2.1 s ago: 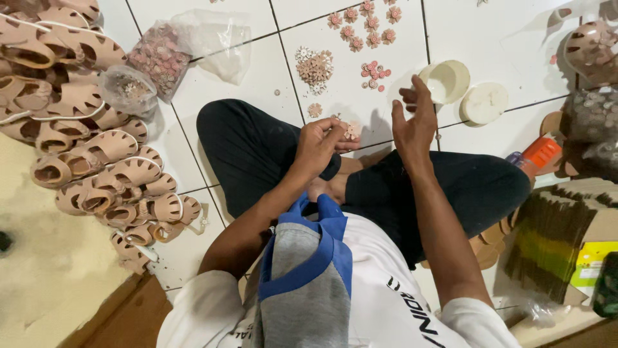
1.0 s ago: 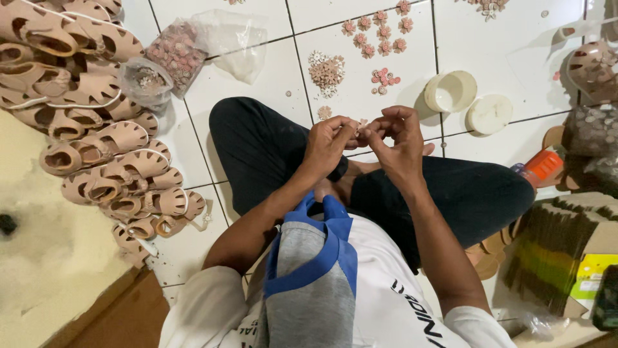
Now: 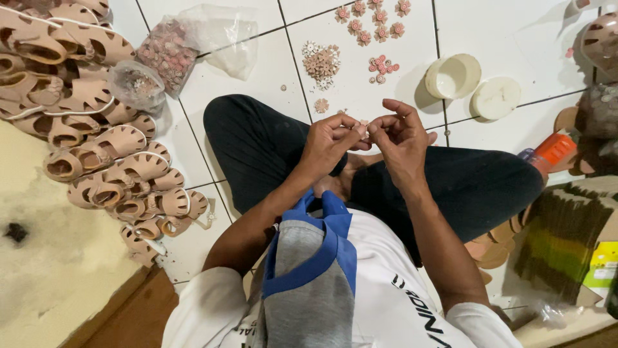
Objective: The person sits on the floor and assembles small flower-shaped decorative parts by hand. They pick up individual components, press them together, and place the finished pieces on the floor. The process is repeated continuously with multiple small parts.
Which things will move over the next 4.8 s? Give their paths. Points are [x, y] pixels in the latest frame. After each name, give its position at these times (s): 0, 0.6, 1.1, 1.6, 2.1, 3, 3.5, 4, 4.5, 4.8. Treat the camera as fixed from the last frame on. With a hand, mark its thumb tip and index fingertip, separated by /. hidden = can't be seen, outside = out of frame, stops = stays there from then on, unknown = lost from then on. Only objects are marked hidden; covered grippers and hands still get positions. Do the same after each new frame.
beige-pink flower ornament: [363, 130] [360, 128] [359, 131] [358, 131] [359, 131] [356, 110] [328, 18] stops
left hand: [360, 130]/[363, 130] [357, 129]/[358, 132] [352, 126]/[356, 131] [351, 124]/[354, 127] [353, 125]/[356, 130] [350, 102]/[351, 105] [331, 3]/[331, 5] [333, 32]/[338, 21] [338, 93]/[342, 80] [325, 107]/[326, 87]
right hand: [371, 128]/[385, 103] [371, 129]/[382, 106] [371, 129]/[382, 106] [371, 127]/[381, 105] [367, 130]/[379, 104] [379, 119]/[391, 100] [379, 110]/[391, 94] [378, 110]/[389, 94] [384, 108]/[397, 92] [387, 108]/[397, 92]

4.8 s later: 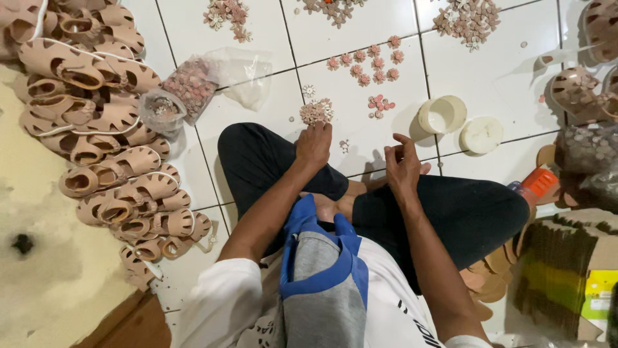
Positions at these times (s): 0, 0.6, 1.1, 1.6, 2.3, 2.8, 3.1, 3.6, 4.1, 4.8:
beige-pink flower ornament: [335, 139] [343, 140] [363, 155] [367, 156] [366, 152] [350, 148] [352, 149] [358, 149] [377, 148] [376, 146]
left hand: [329, 139]/[330, 122] [354, 138]/[350, 128] [360, 153]/[362, 150] [364, 155]/[365, 159] [368, 150]/[370, 143] [348, 145]/[352, 142] [349, 145]/[353, 143] [354, 143]/[358, 144] [369, 146]/[375, 149] [369, 144]/[376, 150]
right hand: [385, 141]/[394, 128] [379, 145]/[387, 129] [370, 152]/[385, 128] [375, 149]/[390, 127] [405, 133]/[412, 120] [419, 113]/[434, 102] [419, 112]/[436, 104] [493, 108]/[449, 114] [383, 148]/[391, 133] [380, 160]/[377, 147]

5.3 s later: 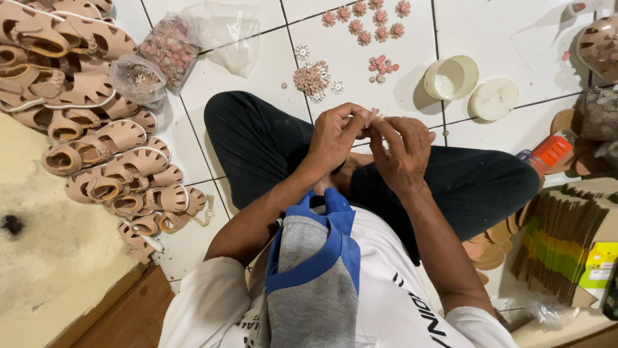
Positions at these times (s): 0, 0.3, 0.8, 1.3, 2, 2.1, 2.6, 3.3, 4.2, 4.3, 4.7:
beige-pink flower ornament: [374, 115] [368, 123] [350, 122] [346, 118] [366, 123] [366, 124] [366, 126] [369, 130] stops
small pink flower center: hidden hidden hidden [386, 74] [369, 126] [369, 125] hidden hidden hidden hidden hidden
left hand: [367, 113]/[374, 119] [362, 116]/[368, 123] [344, 115]/[351, 122] [340, 112]/[347, 120] [358, 117]/[366, 123] [359, 119]/[369, 125] [361, 120]/[369, 126] [368, 132]/[371, 132] [364, 135]/[364, 136] [363, 134]/[363, 136] [368, 139]/[366, 137]
right hand: [376, 128]/[378, 119] [397, 135]/[423, 122] [380, 72]/[396, 53] [382, 71]/[395, 58] [373, 128]/[396, 99] [374, 125]/[394, 101] [370, 133]/[391, 109] [378, 132]/[394, 107] [373, 134]/[387, 108] [375, 135]/[388, 107] [381, 133]/[391, 109]

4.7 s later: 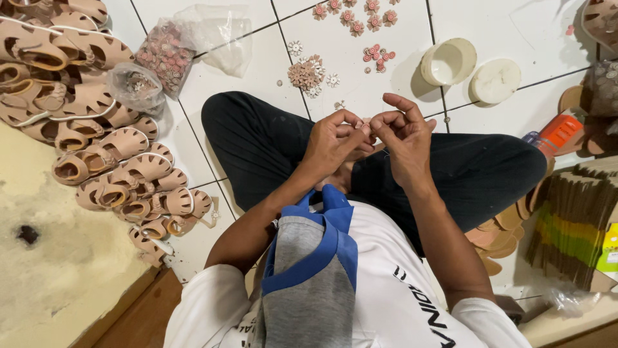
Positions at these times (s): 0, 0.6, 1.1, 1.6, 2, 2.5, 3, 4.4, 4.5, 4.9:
beige-pink flower ornament: [365, 126] [343, 84] [328, 26] stops
beige-pink flower ornament: hidden hidden hidden hidden hidden [331, 77] hidden [357, 117] [354, 116] [342, 111]
left hand: [364, 130]/[363, 128] [339, 75]/[342, 80] [327, 19]/[329, 20] [327, 19]/[327, 22] [322, 16]/[322, 25] [339, 69]/[330, 76] [343, 77]/[343, 67] [354, 113]/[355, 113] [351, 111]/[352, 111] [340, 107]/[343, 107]
right hand: [376, 124]/[386, 98] [383, 110]/[396, 89] [378, 108]/[389, 87] [378, 109]/[385, 91] [376, 109]/[384, 92] [376, 110]/[383, 92] [376, 110]/[384, 91] [414, 98]/[425, 81] [442, 84]/[449, 70] [417, 65]/[435, 52]

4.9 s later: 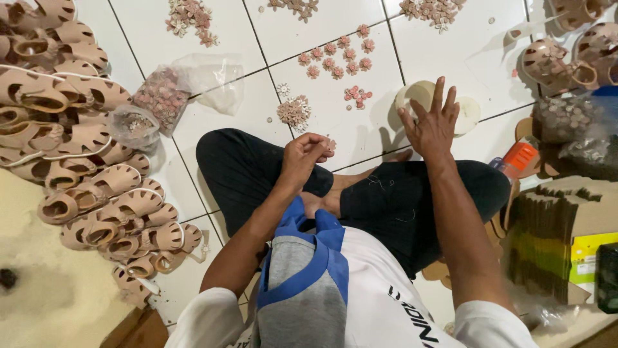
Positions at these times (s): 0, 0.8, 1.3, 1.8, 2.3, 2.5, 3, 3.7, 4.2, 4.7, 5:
beige-pink flower ornament: [328, 145] [330, 148] [347, 150] [349, 152] [348, 156] [348, 154] [349, 148] [354, 144] [351, 145] [346, 152] [333, 153]
left hand: [327, 141]/[329, 141] [328, 141]/[330, 141] [343, 146]/[344, 145] [347, 149]/[347, 150] [346, 149]/[348, 149] [342, 144]/[347, 149] [341, 139]/[347, 145] [345, 140]/[354, 145] [344, 143]/[352, 148] [340, 146]/[346, 153] [326, 146]/[333, 152]
right hand: [393, 104]/[407, 93] [400, 99]/[410, 103] [366, 141]/[372, 125] [357, 151]/[365, 129] [356, 153]/[364, 130] [358, 152]/[366, 128] [362, 151]/[365, 138] [358, 156]/[353, 146] [354, 157]/[351, 147] [373, 161]/[385, 147] [368, 120]/[379, 101]

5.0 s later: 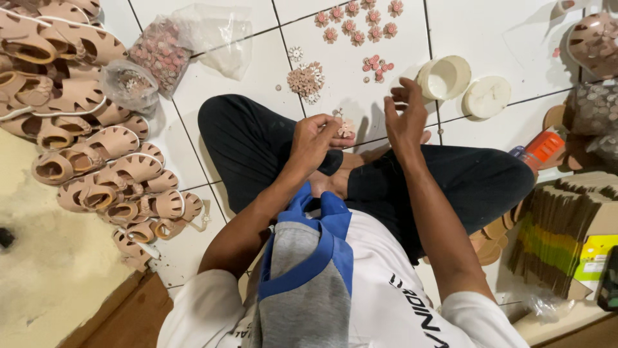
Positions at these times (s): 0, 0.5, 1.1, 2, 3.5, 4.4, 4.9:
beige-pink flower ornament: [346, 129] [329, 127] [333, 127] [360, 125] [361, 131] [364, 133] [366, 134]
small pink flower center: [366, 79] hidden hidden [369, 131] [364, 132] hidden hidden
left hand: [339, 120]/[346, 127] [322, 118]/[330, 128] [326, 120]/[333, 129] [351, 116]/[359, 122] [355, 124]/[364, 128] [360, 135]/[360, 136] [365, 136]/[362, 131]
right hand: [386, 94]/[401, 74] [362, 75]/[361, 57] [365, 84]/[363, 65] [373, 130]/[396, 105] [374, 131]/[387, 106] [369, 135]/[383, 110] [372, 137]/[383, 113]

